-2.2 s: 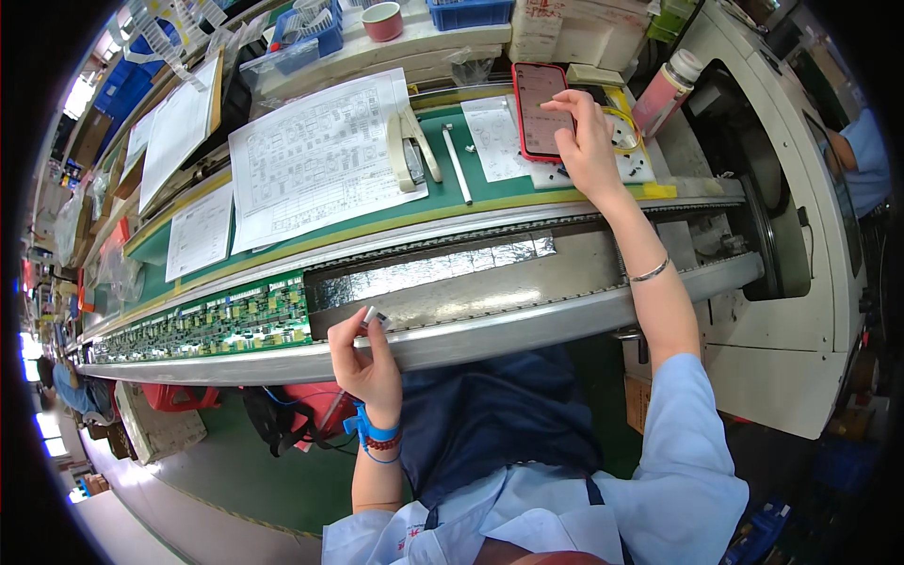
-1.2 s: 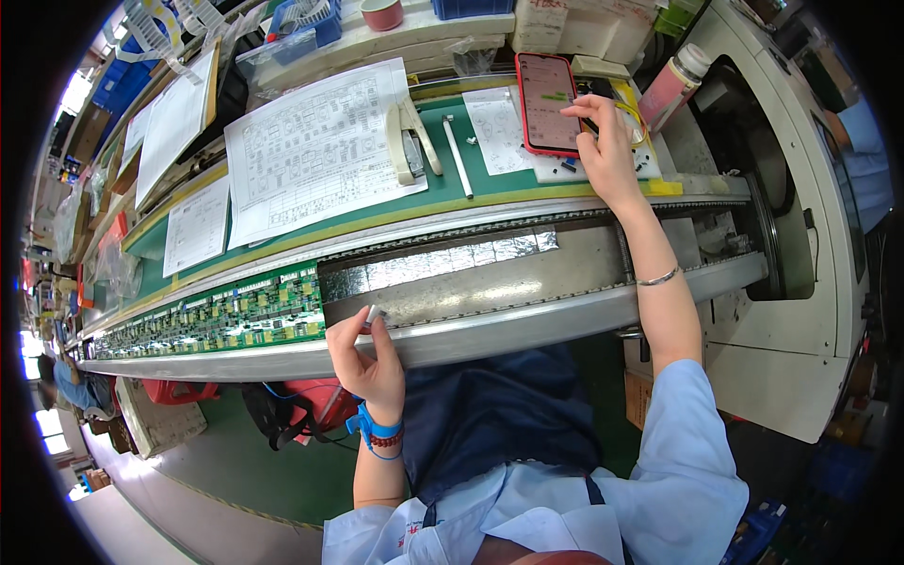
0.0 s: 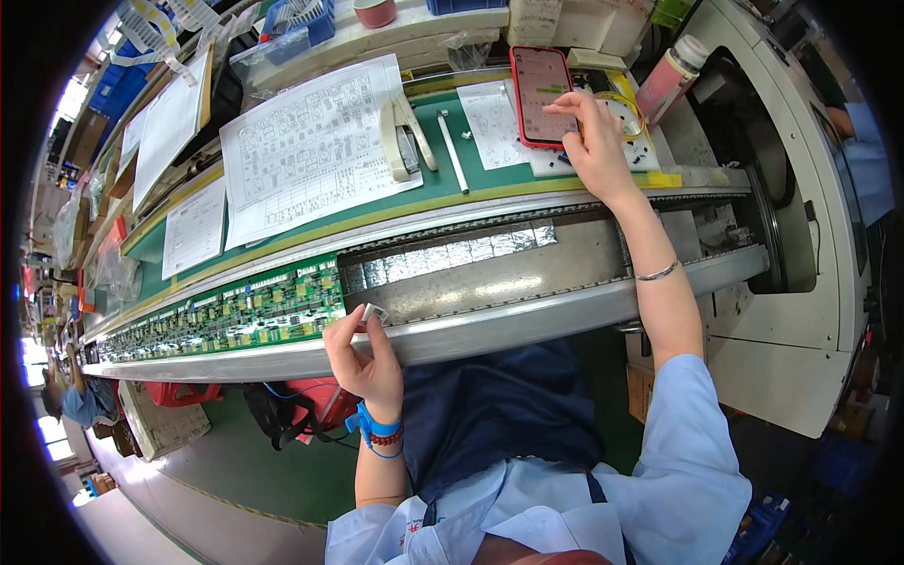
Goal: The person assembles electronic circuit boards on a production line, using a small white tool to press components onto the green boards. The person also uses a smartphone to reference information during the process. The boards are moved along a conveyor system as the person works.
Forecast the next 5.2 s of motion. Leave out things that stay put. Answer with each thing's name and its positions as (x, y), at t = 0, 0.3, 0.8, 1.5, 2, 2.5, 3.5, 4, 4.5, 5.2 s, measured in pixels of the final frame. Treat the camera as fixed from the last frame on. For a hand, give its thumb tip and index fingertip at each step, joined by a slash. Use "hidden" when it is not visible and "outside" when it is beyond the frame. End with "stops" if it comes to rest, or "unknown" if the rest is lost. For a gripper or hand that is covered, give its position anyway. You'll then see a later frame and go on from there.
right hand: (571, 132)/(561, 105) (564, 137)/(551, 108) (586, 122)/(581, 98) (554, 128)/(544, 95) (562, 123)/(557, 90) (578, 121)/(571, 89) (573, 123)/(566, 89) (586, 118)/(580, 92) (589, 119)/(583, 93) (592, 120)/(581, 100)

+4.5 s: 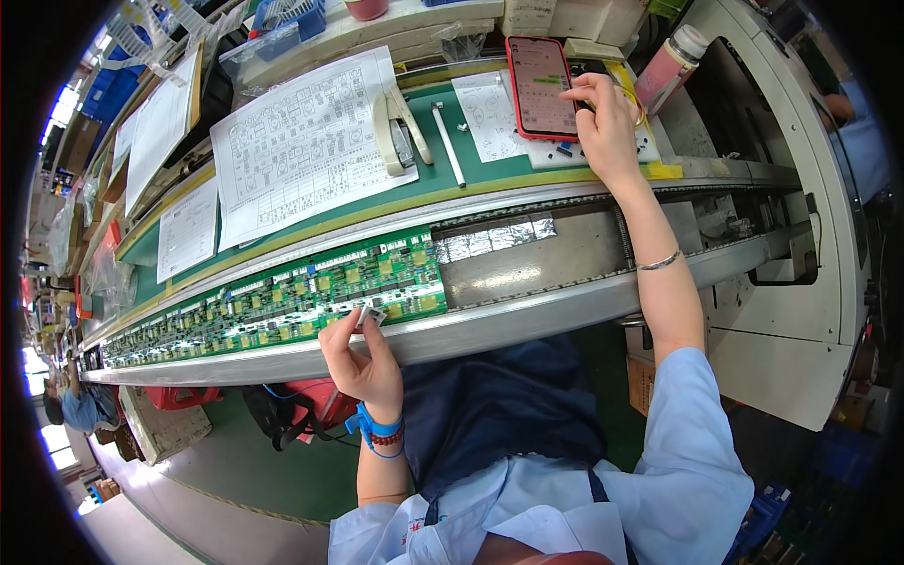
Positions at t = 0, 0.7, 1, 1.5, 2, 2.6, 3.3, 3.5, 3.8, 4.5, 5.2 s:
small flat white tool: (370, 316) (371, 316) (370, 316) (373, 316) (376, 308) (388, 334) (333, 351) (329, 348) (296, 347) (245, 354) (280, 379)
left hand: (366, 321)/(354, 310) (368, 320)/(356, 309) (370, 316)/(358, 307) (370, 318)/(357, 310) (374, 311)/(363, 301) (388, 339)/(380, 328) (330, 357)/(329, 345) (322, 354)/(323, 341) (296, 353)/(291, 341) (243, 360)/(237, 352) (281, 380)/(271, 375)
right hand: (586, 109)/(579, 82) (589, 110)/(577, 90) (585, 112)/(572, 88) (548, 120)/(535, 88) (594, 103)/(588, 75) (630, 237)/(610, 218) (741, 275)/(751, 266) (697, 291)/(695, 284) (658, 282)/(651, 277) (736, 298)/(732, 296) (281, 266)/(284, 255)

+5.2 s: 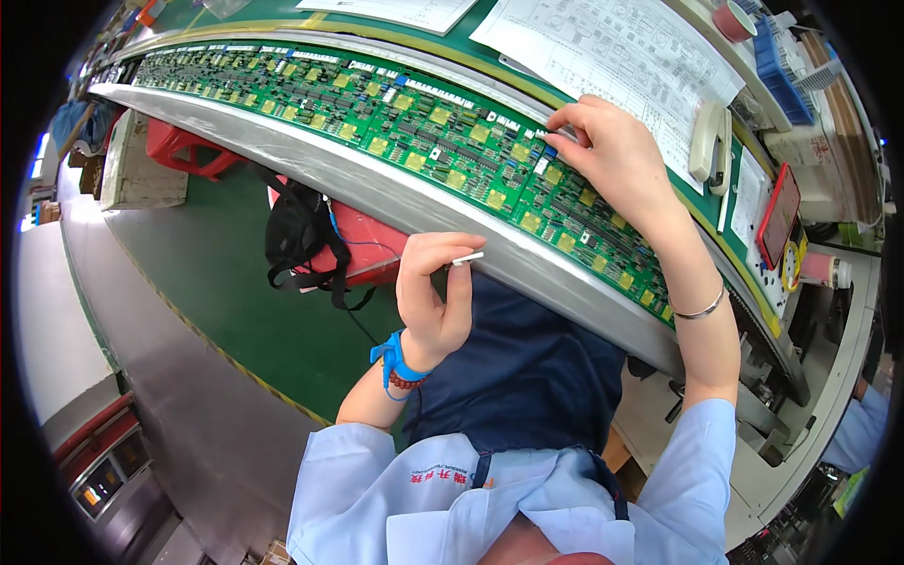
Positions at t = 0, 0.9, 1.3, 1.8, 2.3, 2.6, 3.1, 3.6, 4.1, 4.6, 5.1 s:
small flat white tool: (468, 258) (461, 258) (457, 258) (459, 258) (459, 259) (457, 259) (455, 258) (454, 259) (465, 265) (577, 318) (642, 373)
left hand: (460, 257)/(462, 248) (456, 256)/(456, 248) (449, 257)/(449, 248) (451, 258)/(451, 249) (450, 259)/(452, 248) (449, 260)/(447, 248) (444, 258)/(444, 248) (445, 259)/(443, 247) (455, 267)/(454, 254) (564, 312)/(568, 304) (632, 377)/(638, 374)
right hand: (555, 139)/(561, 132) (557, 148)/(564, 142) (557, 151)/(562, 146) (562, 156)/(568, 150) (573, 158)/(577, 156) (575, 158)/(582, 157) (581, 159)/(587, 158) (586, 164)/(593, 163) (594, 173)/(600, 169) (627, 327)/(628, 302) (652, 385)/(662, 374)

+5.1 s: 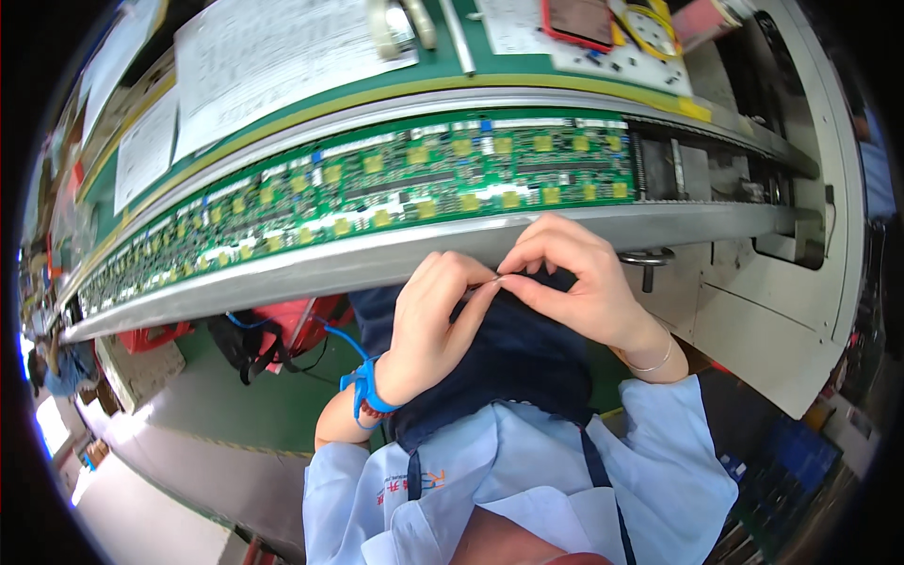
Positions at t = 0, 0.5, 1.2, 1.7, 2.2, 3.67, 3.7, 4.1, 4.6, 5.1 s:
small flat white tool: (499, 280) (533, 262) (518, 249) (513, 251) (577, 247) (538, 228) (537, 229) (538, 229) (580, 241) (592, 236)
left hand: (494, 289)/(486, 286) (520, 272)/(528, 254) (502, 259)/(512, 238) (499, 261)/(509, 239) (562, 255)/(570, 244) (528, 234)/(533, 221) (527, 235)/(532, 222) (527, 233)/(532, 222) (569, 244)/(574, 235) (580, 240)/(583, 227)
right hand: (509, 287)/(511, 270) (631, 183)/(641, 180) (575, 143)/(587, 143) (603, 153)/(601, 136) (636, 206)/(638, 190) (653, 228)/(642, 226) (653, 229)/(642, 227) (649, 229)/(638, 228) (685, 262)/(681, 260) (744, 238)/(743, 229)

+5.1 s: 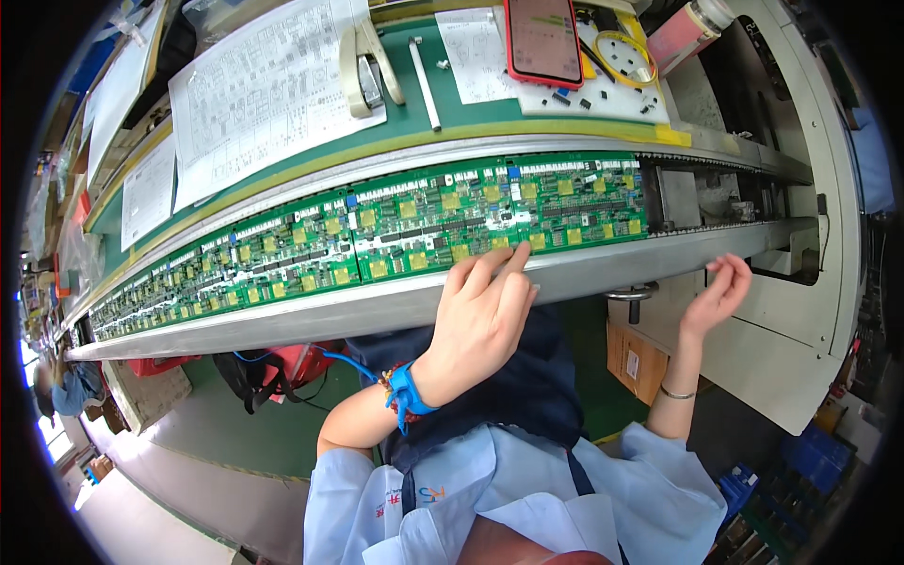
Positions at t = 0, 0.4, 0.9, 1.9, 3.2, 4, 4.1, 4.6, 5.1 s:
small flat white tool: (535, 288) (540, 287) (539, 298) (459, 300) stops
left hand: (524, 292)/(524, 280) (530, 290)/(530, 271) (525, 300)/(527, 290) (459, 294)/(449, 293) (462, 301)/(450, 297) unknown
right hand: (727, 265)/(725, 255) (666, 220)/(657, 215) (636, 183)/(628, 174) (579, 54)/(566, 25) (571, 53)/(555, 25) (607, 46)/(594, 34) (611, 46)/(599, 37) (596, 46)/(581, 27) (567, 52)/(551, 22)

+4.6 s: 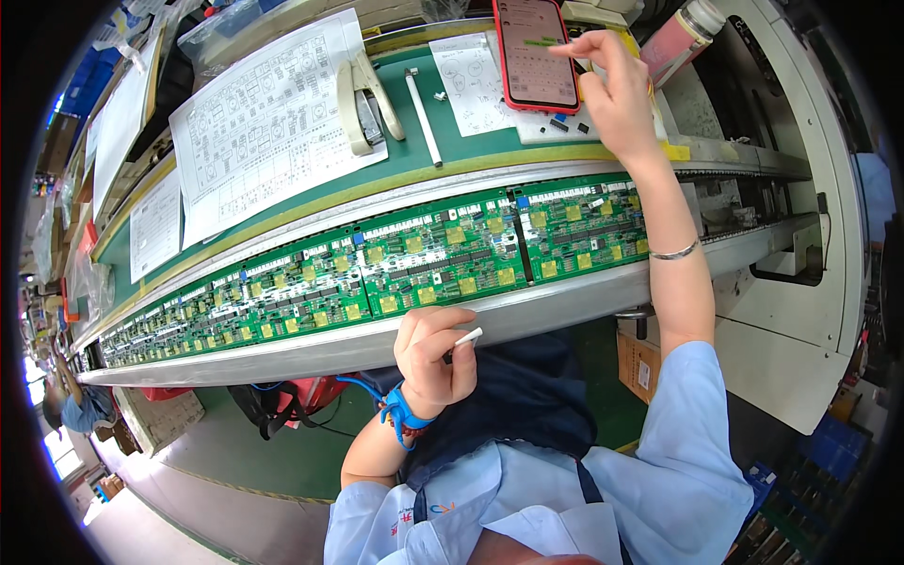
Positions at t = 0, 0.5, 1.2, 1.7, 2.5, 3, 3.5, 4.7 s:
small flat white tool: (469, 336) (468, 338) (471, 329) (254, 193) (206, 217) (194, 229) (238, 276) (542, 327)
left hand: (470, 332)/(459, 330) (470, 333)/(459, 331) (468, 324)/(460, 322) (255, 198)/(249, 195) (192, 204)/(200, 214) (178, 221)/(187, 224) (216, 271)/(222, 263) (528, 335)/(531, 326)
right hand: (590, 66)/(574, 48) (561, 74)/(544, 45) (620, 65)/(613, 36) (665, 168)/(660, 133) (660, 224)/(654, 219) (587, 75)/(577, 44) (598, 120)/(578, 81) (689, 226)/(685, 214)

